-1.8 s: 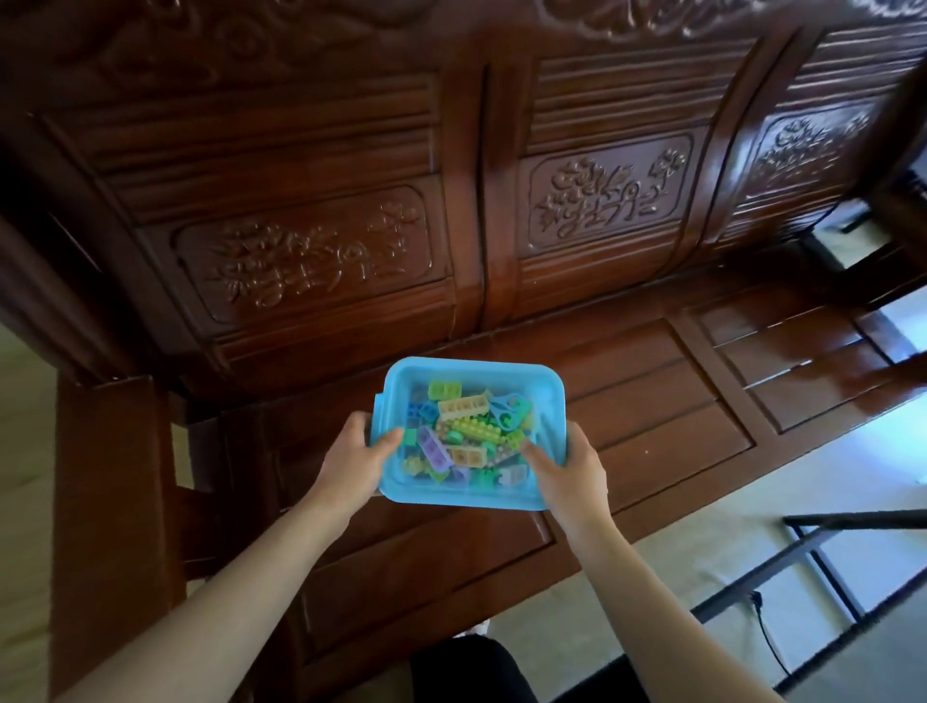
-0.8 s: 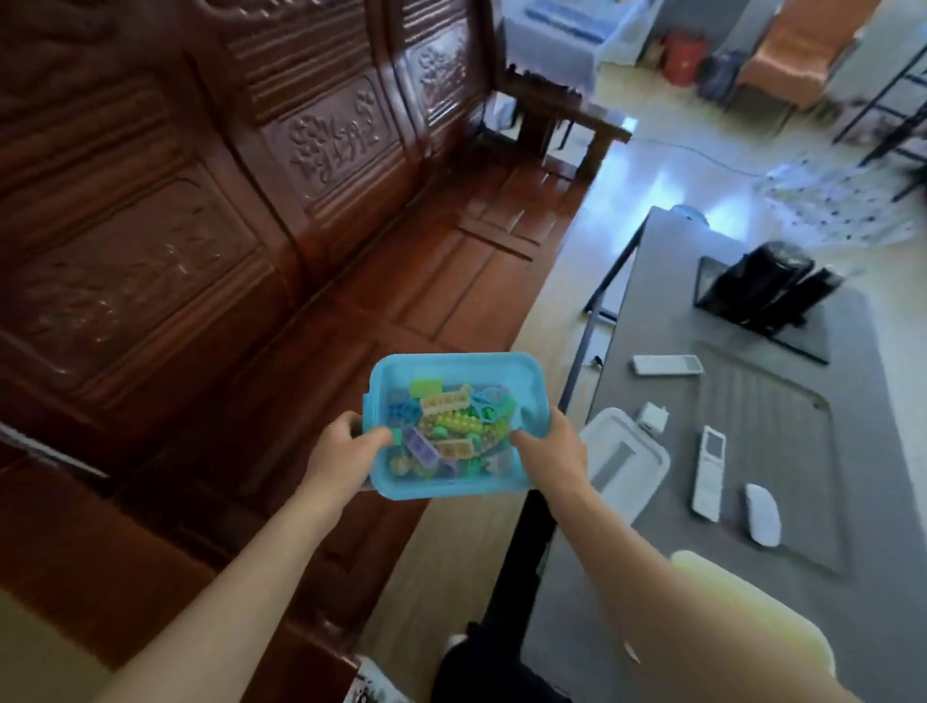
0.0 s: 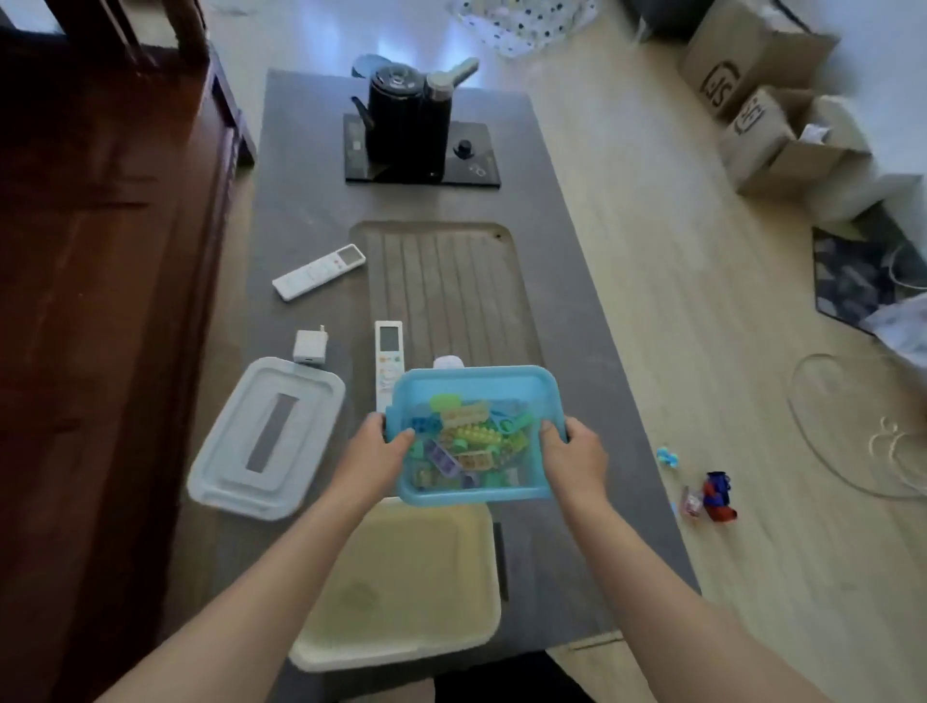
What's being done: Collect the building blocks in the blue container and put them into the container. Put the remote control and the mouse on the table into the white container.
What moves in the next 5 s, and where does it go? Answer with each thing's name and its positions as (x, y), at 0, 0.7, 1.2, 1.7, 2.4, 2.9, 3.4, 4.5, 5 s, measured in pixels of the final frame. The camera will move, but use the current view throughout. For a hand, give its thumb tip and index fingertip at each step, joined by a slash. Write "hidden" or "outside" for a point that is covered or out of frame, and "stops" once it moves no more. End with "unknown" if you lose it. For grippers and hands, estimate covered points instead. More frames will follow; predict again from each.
blue plastic container of building blocks: (477, 435) (553, 470) stops
white remote with round dial pad: (388, 364) (388, 364) (388, 364) (410, 389) (378, 479) (376, 562) stops
slim white remote with orange and blue buttons: (319, 271) (319, 271) (319, 271) (319, 271) (319, 271) (319, 271) (319, 271) (319, 271) (378, 298)
left hand: (407, 425)/(400, 426) (479, 430)/(470, 417) (365, 410)/(360, 383) (358, 440)/(344, 430) (307, 498)/(308, 508) (294, 497)/(301, 499) (291, 416)/(290, 419) (318, 300)/(317, 285) (306, 320)/(314, 306)
right hand: (549, 424)/(542, 443) (606, 420)/(612, 398) (389, 388)/(406, 343) (413, 419)/(423, 358) (420, 534)/(392, 478) (416, 557)/(388, 532) (362, 479)/(357, 475) (371, 292)/(378, 267) (383, 317)/(391, 270)

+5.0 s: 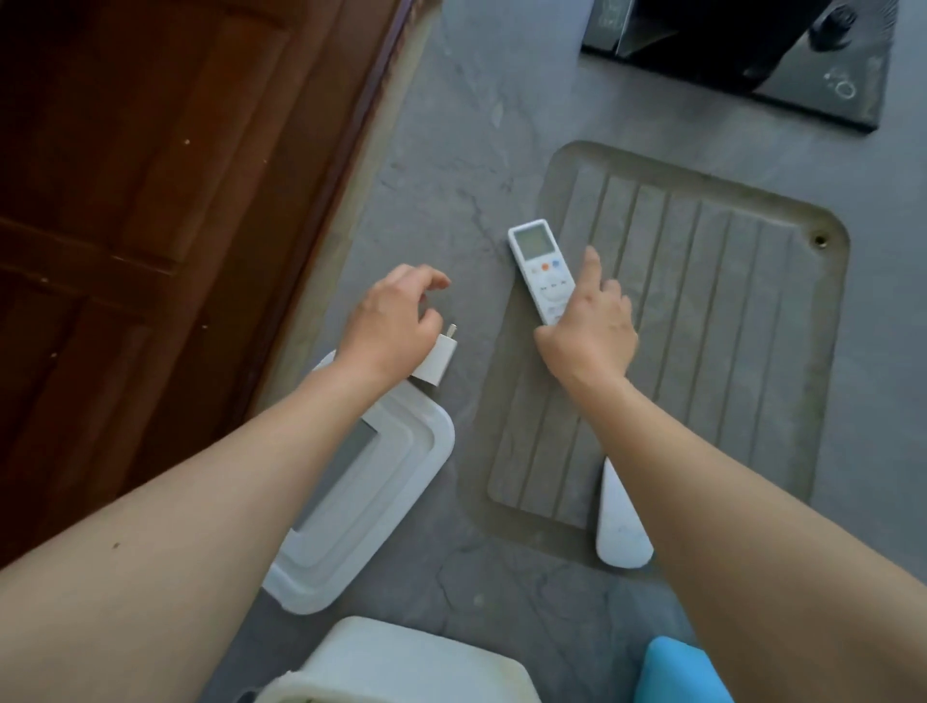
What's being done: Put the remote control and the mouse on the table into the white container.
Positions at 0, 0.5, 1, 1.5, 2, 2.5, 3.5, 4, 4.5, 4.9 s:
slim white remote with orange and blue buttons: (550, 284) (503, 450) outside (400, 700) outside stops
white computer mouse: (624, 516) (624, 516) (624, 516) (624, 516) (624, 516) (625, 497) outside outside outside outside
left hand: (422, 307)/(444, 282) (326, 465)/(346, 410) (207, 693)/(252, 615) outside/(265, 637) (390, 613)/(420, 568) (485, 531)/(504, 482) outside/(430, 657) outside/(354, 676) (352, 598)/(378, 538) (356, 451)/(369, 393)
right hand: (548, 329)/(596, 248) (520, 540)/(545, 433) outside outside/(414, 661) (558, 623)/(554, 582) (602, 519)/(630, 455) outside outside/(488, 682) (429, 660)/(428, 632) (453, 403)/(444, 347)

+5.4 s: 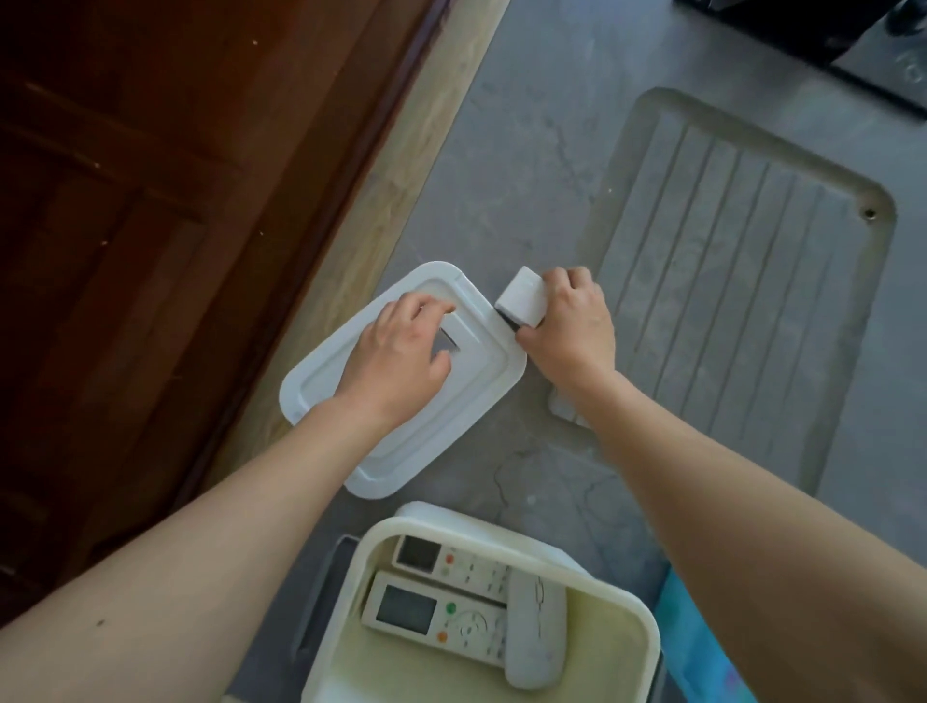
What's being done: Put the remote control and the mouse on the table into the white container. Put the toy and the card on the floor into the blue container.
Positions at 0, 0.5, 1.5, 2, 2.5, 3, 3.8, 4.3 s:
blue plastic container of building blocks: (702, 652) (702, 652) (702, 652) (807, 700) outside outside (828, 573) (800, 535)
white charger plug: (524, 299) (532, 403) (394, 625) (394, 625) hidden hidden hidden hidden
left hand: (444, 345)/(450, 301) (419, 421)/(430, 364) (471, 583)/(501, 521) (739, 680)/(728, 580) outside outside (815, 590)/(796, 561) (776, 528)/(784, 524)
right hand: (531, 327)/(545, 295) (522, 441)/(550, 382) (519, 664)/(519, 629) outside outside outside (897, 680)/(888, 659) (807, 585)/(818, 574)

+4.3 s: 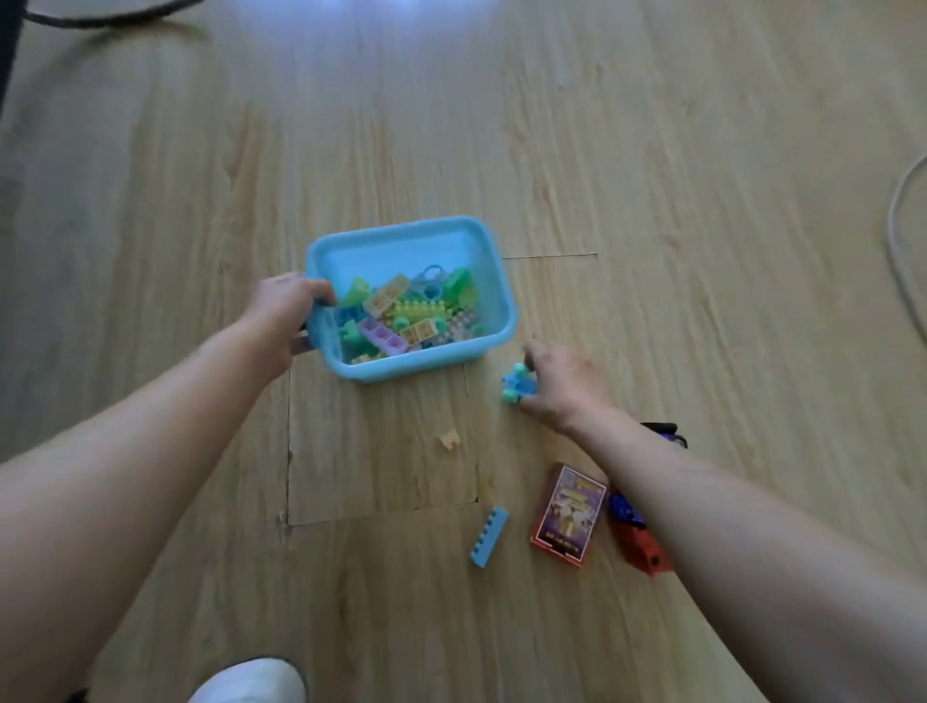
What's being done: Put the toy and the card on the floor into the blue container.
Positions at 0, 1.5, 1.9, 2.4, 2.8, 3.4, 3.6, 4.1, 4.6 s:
blue plastic container of building blocks: (410, 297) (469, 364) stops
blue block with green wheels: (521, 384) (423, 358) stops
long blue building block: (490, 536) (490, 536) (490, 536) (526, 471) (561, 408) (501, 364) stops
red and blue robot toy: (642, 515) (642, 515) (642, 515) (642, 515) (642, 515) (658, 473) (639, 415) (539, 414) (484, 306)
left hand: (332, 304)/(336, 286) (435, 463)/(460, 453) (450, 377)/(456, 338) (486, 544)/(501, 532) (530, 415)/(534, 403) (488, 407)/(474, 383) (494, 367)/(486, 327) (514, 344)/(520, 302) (424, 282)/(428, 294)
right hand: (512, 391)/(527, 360) (515, 361)/(512, 351) (536, 342)/(529, 329) (617, 393)/(605, 360) (616, 450)/(647, 395) (645, 390)/(656, 382) (633, 324)/(638, 318) (540, 337)/(529, 297) (526, 328)/(511, 295)

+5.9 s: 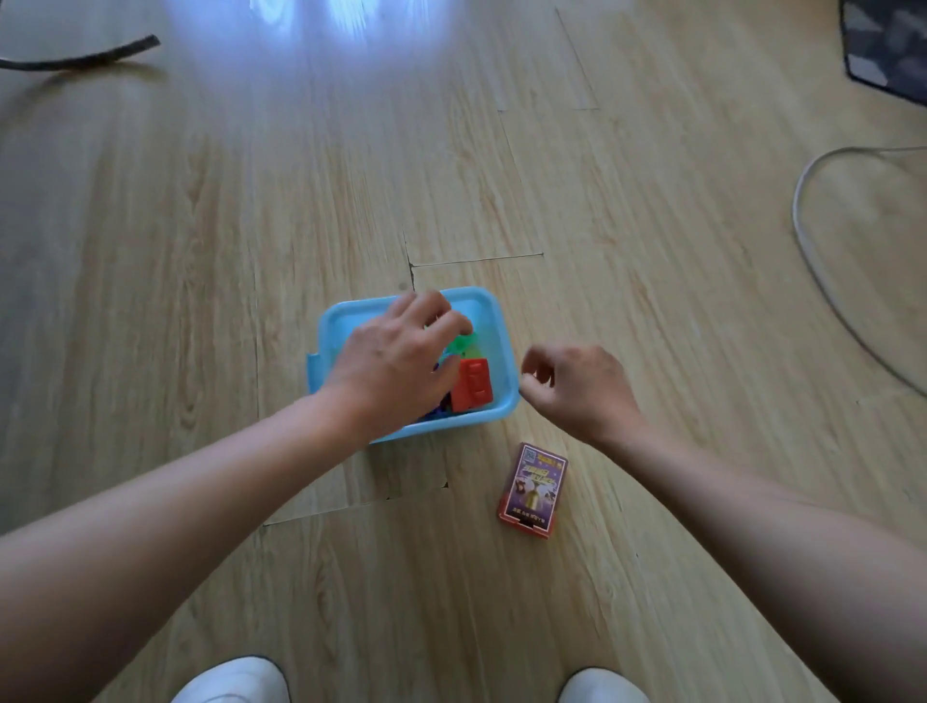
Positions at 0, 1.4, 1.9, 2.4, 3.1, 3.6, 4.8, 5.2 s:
blue plastic container of building blocks: (417, 364) (433, 347) (424, 355) (418, 314) hidden hidden hidden hidden
red and purple card box: (533, 488) (511, 268) (405, 335) (405, 335) (405, 335) (405, 335) hidden hidden
left hand: (452, 354)/(455, 329) (368, 368)/(393, 292) (351, 318)/(317, 305) (347, 282)/(340, 310) unknown
right hand: (523, 375)/(524, 375) (508, 299)/(532, 245) (479, 302)/(476, 287) (493, 295)/(496, 311) unknown

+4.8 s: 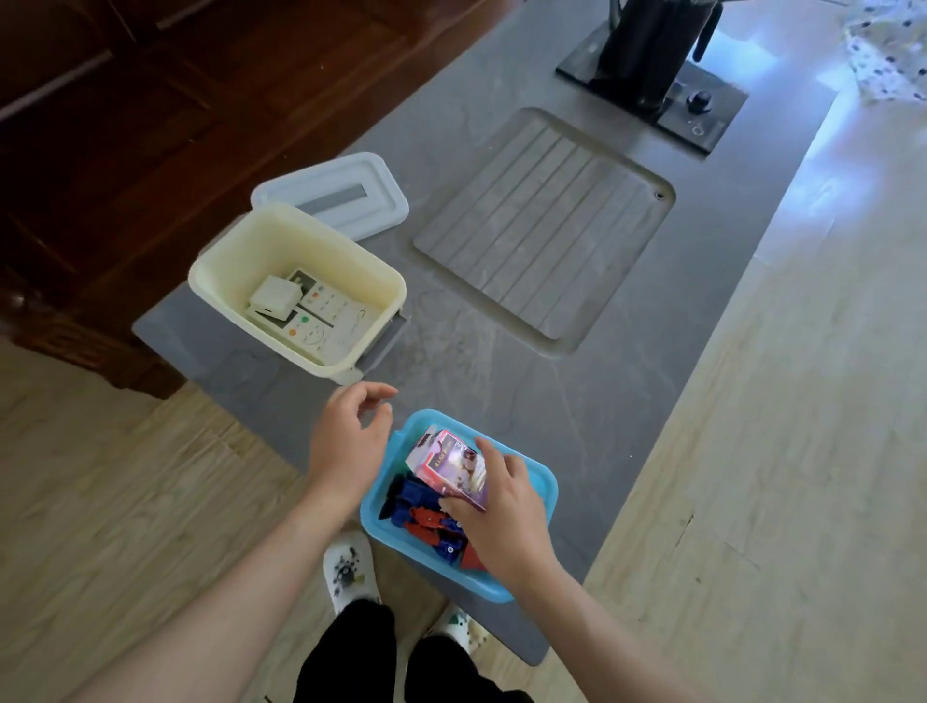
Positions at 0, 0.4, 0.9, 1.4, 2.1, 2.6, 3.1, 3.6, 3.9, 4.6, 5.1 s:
red and purple card box: (455, 467) (506, 446) (518, 420) (491, 428) (515, 469) (510, 469) (487, 467) (495, 456) (493, 450) (499, 446) (506, 429)
left hand: (384, 403)/(397, 391) (486, 415)/(483, 408) (486, 378)/(499, 378) (492, 393)/(491, 371) (515, 431)/(505, 406) (519, 430)/(507, 404) (509, 417)/(494, 399) (506, 442)/(491, 435) (502, 426)/(491, 423) (506, 424)/(496, 421) (523, 470)/(513, 398)
right hand: (445, 493)/(476, 435) (487, 484)/(509, 430) (496, 457)/(530, 403) (488, 426)/(517, 391) (531, 405)/(524, 409) (534, 401)/(529, 407) (520, 419)/(532, 427) (539, 410)/(531, 428) (523, 406)/(527, 416) (533, 410)/(533, 410) (534, 415)/(535, 414)

